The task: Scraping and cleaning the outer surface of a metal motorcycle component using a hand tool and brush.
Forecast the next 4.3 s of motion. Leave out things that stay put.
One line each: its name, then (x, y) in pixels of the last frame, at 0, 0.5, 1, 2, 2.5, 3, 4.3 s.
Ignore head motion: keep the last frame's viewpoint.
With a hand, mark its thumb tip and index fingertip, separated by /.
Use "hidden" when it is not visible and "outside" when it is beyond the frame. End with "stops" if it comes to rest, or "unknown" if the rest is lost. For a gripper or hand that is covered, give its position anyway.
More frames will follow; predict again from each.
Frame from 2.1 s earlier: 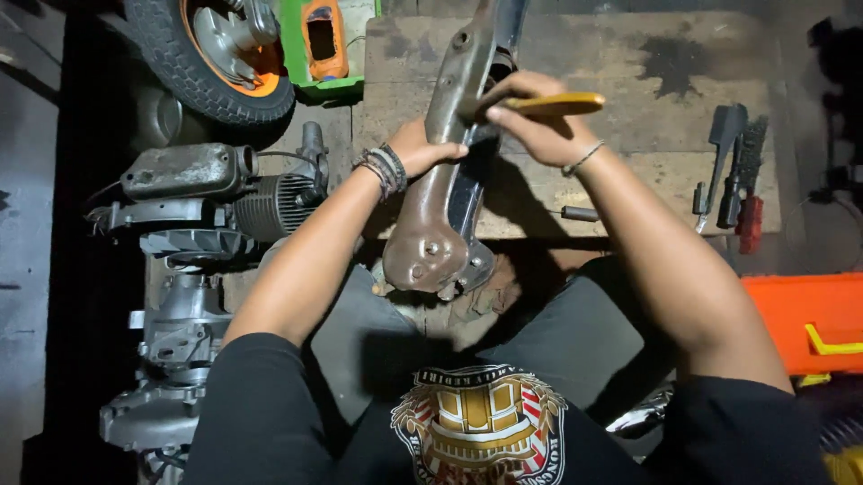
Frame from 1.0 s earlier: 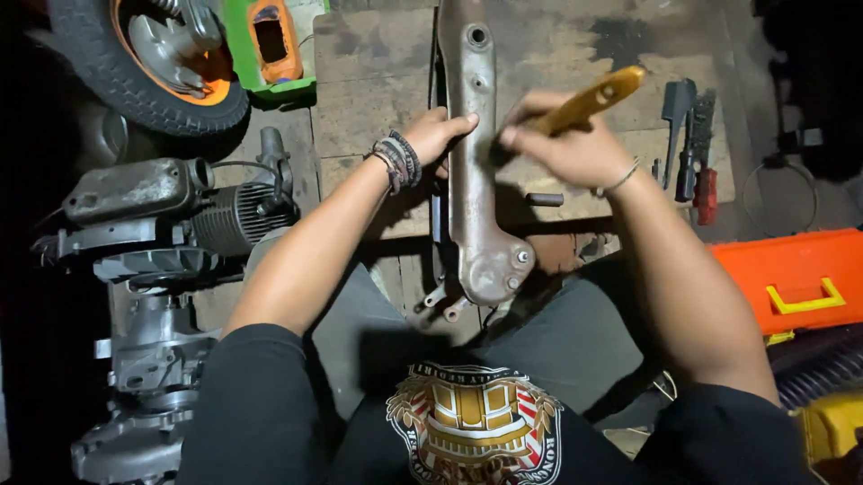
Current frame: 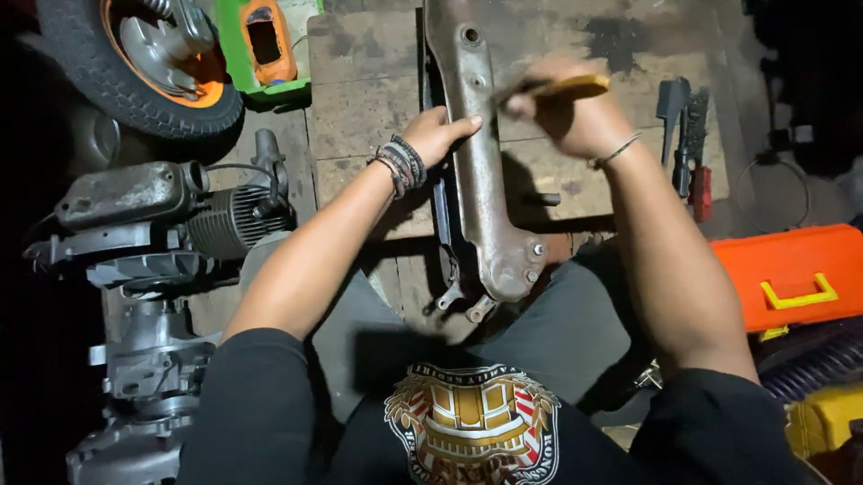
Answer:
metal motorcycle fork: (472, 108) (464, 107) (458, 102) (448, 103) (450, 101) (433, 99) (430, 98)
yellow-handled paintbrush: (546, 92) (505, 133) (472, 122) (506, 45) outside (511, 6) (495, 63)
left hand: (479, 119)/(473, 119) (477, 155)/(447, 128) (482, 198)/(487, 178) (466, 150)/(408, 106) (471, 123)/(424, 50) (452, 120)/(402, 55) (450, 123)/(401, 61)
right hand: (499, 98)/(505, 100) (484, 147)/(489, 124) (461, 122)/(476, 138) (469, 40)/(481, 48) outside outside (450, 48)/(452, 51)

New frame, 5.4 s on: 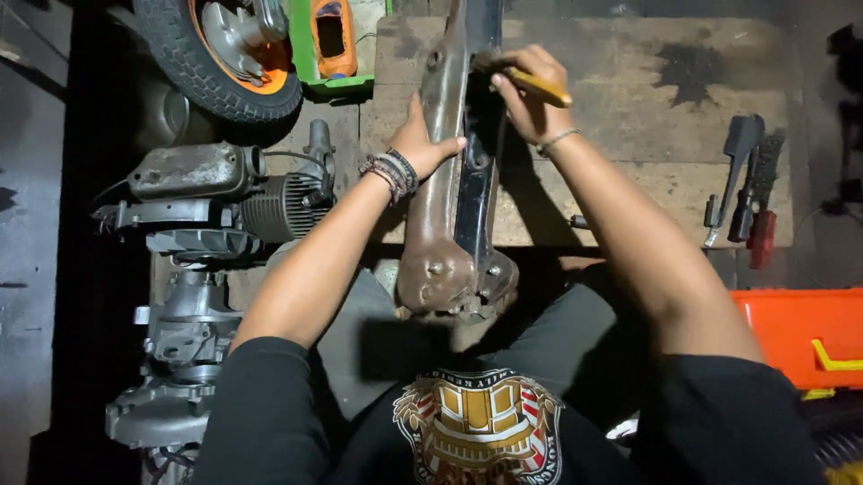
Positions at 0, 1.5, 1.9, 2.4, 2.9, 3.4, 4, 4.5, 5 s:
metal motorcycle fork: (452, 115) (464, 112) (467, 111) (474, 109) (477, 105) (479, 106) (431, 120) (449, 111) (470, 103)
yellow-handled paintbrush: (519, 78) (589, 49) (548, 72) (524, 114) (528, 117) (534, 131) (490, 166) (504, 164) (550, 153)
left hand: (466, 139)/(411, 89) (486, 137)/(425, 81) (487, 136)/(429, 78) (494, 131)/(437, 73) (494, 135)/(442, 82) (495, 141)/(441, 81) (447, 150)/(388, 106) (463, 151)/(412, 102) (478, 140)/(436, 80)
right hand: (494, 73)/(497, 64) (556, 46)/(562, 69) (509, 86)/(521, 82) (497, 136)/(507, 139) (508, 125)/(525, 126) (503, 153)/(514, 149) (471, 177)/(496, 192) (481, 187)/(505, 188) (512, 173)/(537, 151)

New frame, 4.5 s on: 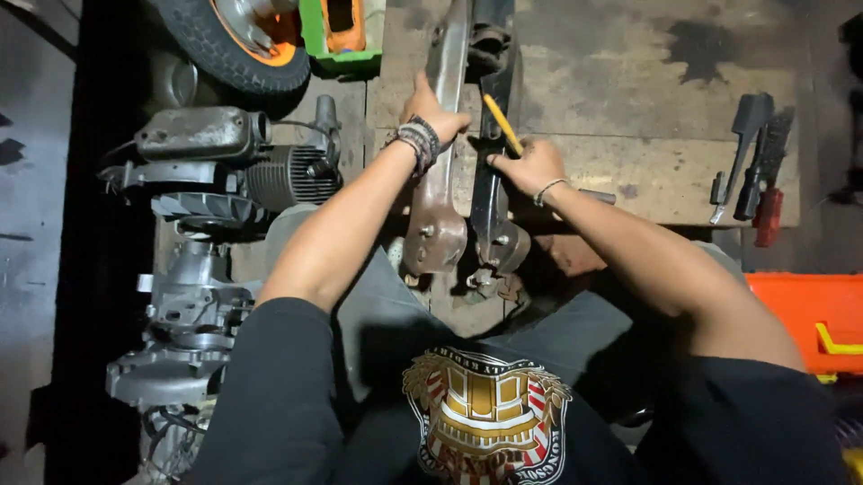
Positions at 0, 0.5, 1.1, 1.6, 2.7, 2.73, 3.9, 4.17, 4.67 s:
metal motorcycle fork: (456, 78) (477, 69) (600, 86) (590, 85) (567, 85) (565, 85) (515, 71) stops
yellow-handled paintbrush: (510, 135) (556, 121) (644, 106) (631, 105) (599, 101) (596, 99) (633, 53) (670, 3) (601, 18)
left hand: (469, 118)/(420, 69) (485, 107)/(443, 47) (526, 119)/(492, 96) (520, 122)/(498, 104) (530, 120)/(521, 127) (532, 114)/(519, 112) (523, 108)/(500, 98) (527, 111)/(500, 102) (532, 114)/(501, 111)
right hand: (486, 157)/(510, 160) (517, 139)/(543, 121) (593, 118)/(610, 134) (584, 124)/(616, 133) (555, 116)/(600, 110) (552, 116)/(598, 110) outside/(624, 29) (597, 11)/(608, 7) (553, 17)/(557, 13)

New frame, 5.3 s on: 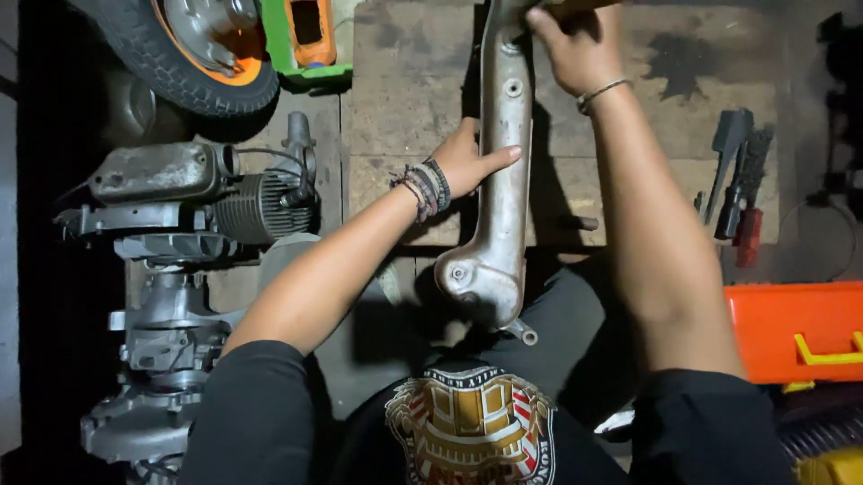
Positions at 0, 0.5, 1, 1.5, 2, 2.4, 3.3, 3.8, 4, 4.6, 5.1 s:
metal motorcycle fork: (508, 102) (509, 108) (497, 108) (504, 110) (510, 117) (508, 109) (513, 122) (476, 118) (475, 117) (515, 125) (501, 131)
yellow-handled paintbrush: (566, 8) (631, 49) (618, 79) (591, 113) (633, 137) (617, 155) (571, 165) (490, 192) (476, 211) (597, 74) (606, 120)
left hand: (519, 153)/(486, 138) (518, 155)/(486, 135) (506, 154)/(477, 136) (525, 156)/(487, 130) (528, 147)/(500, 135) (521, 147)/(493, 125) (536, 144)/(509, 148) (492, 143)/(478, 146) (499, 156)/(478, 141) (516, 198)/(487, 168) (463, 192)/(447, 154)
right hand: outside/(567, 23) (598, 53)/(607, 49) (577, 93)/(587, 83) (554, 122)/(583, 129) (587, 158)/(580, 147) (561, 186)/(560, 173) (537, 211)/(544, 197) (476, 229)/(503, 219) (462, 234)/(493, 230) (564, 84)/(570, 105) (583, 118)/(565, 143)

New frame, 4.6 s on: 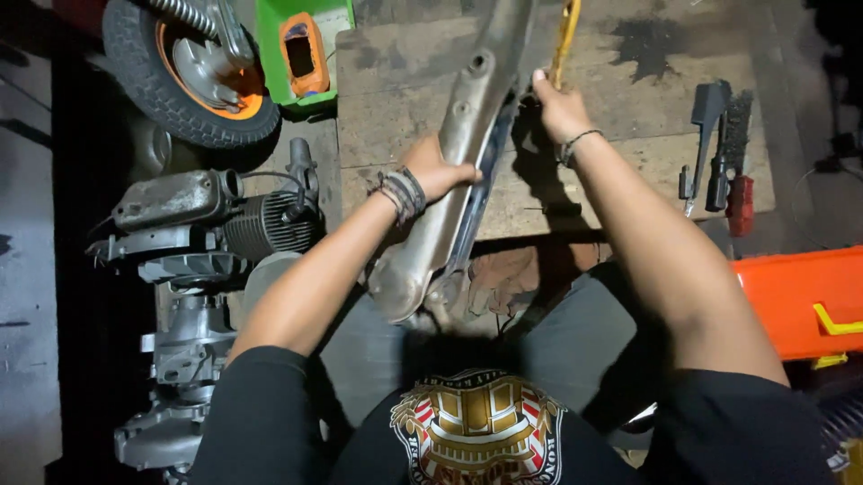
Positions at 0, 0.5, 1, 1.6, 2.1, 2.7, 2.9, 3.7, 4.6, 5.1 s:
metal motorcycle fork: (475, 115) (467, 124) (424, 129) (415, 119) (404, 143) (408, 137) (396, 148) (388, 149) (400, 148) (403, 141)
yellow-handled paintbrush: (560, 61) (570, 102) (520, 137) (600, 64) (619, 65) (633, 53) (550, 101) (562, 94) (691, 62) (653, 84)
left hand: (482, 182)/(456, 159) (433, 182)/(417, 149) (379, 172)/(374, 146) (383, 165)/(378, 110) (481, 157)/(482, 64) (494, 144)/(467, 97) (497, 151)/(472, 107) (492, 155)/(469, 111) (486, 155)/(471, 107) (502, 146)/(491, 108)
right hand: (528, 73)/(541, 94) (546, 103)/(536, 129) (506, 139)/(502, 161) (593, 59)/(595, 52) (604, 60)/(602, 73) (618, 33)/(631, 68) (515, 107)/(519, 100) (538, 93)/(532, 90) (649, 59)/(658, 58) (622, 81)/(623, 74)

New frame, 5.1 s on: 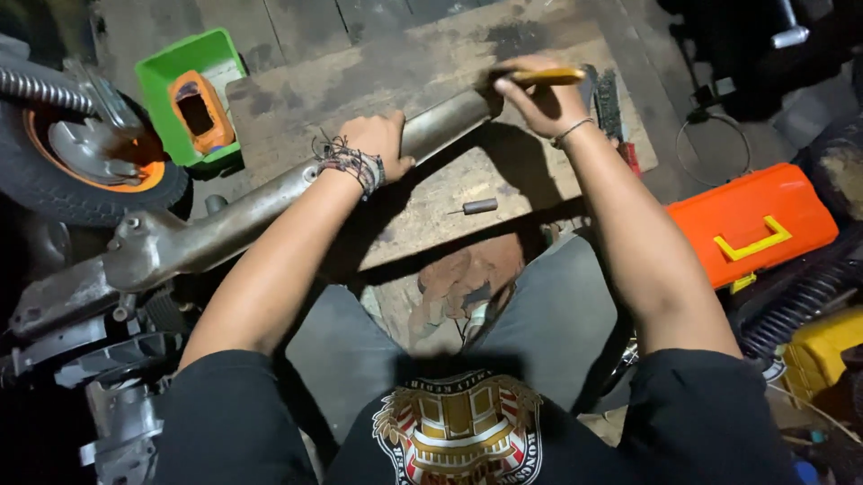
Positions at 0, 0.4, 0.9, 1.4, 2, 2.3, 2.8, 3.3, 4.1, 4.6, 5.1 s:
metal motorcycle fork: (317, 178) (314, 174) (305, 161) (314, 158) (315, 152) (317, 152) (307, 158) (313, 162) (326, 169) (319, 167) (313, 172)
yellow-handled paintbrush: (529, 79) (557, 82) (539, 102) (448, 116) (461, 128) (504, 96) (509, 84) (389, 205) (508, 75) (545, 106) (515, 113)
left hand: (413, 162)/(394, 129) (407, 168)/(374, 129) (397, 149)/(359, 115) (384, 148)/(338, 135) (368, 147)/(337, 110) (371, 147)/(338, 114) (354, 128)/(334, 107) (357, 139)/(335, 119) (372, 145)/(345, 124) (390, 159)/(358, 124) (399, 165)/(362, 137)
right hand: (501, 81)/(502, 75) (539, 88)/(564, 99) (524, 117)/(544, 112) (426, 128)/(429, 112) (454, 130)/(443, 124) (479, 102)/(490, 97) (497, 91)/(507, 85) (382, 198)/(366, 198) (485, 80)/(492, 77) (534, 128)/(561, 127) (487, 213)/(481, 197)

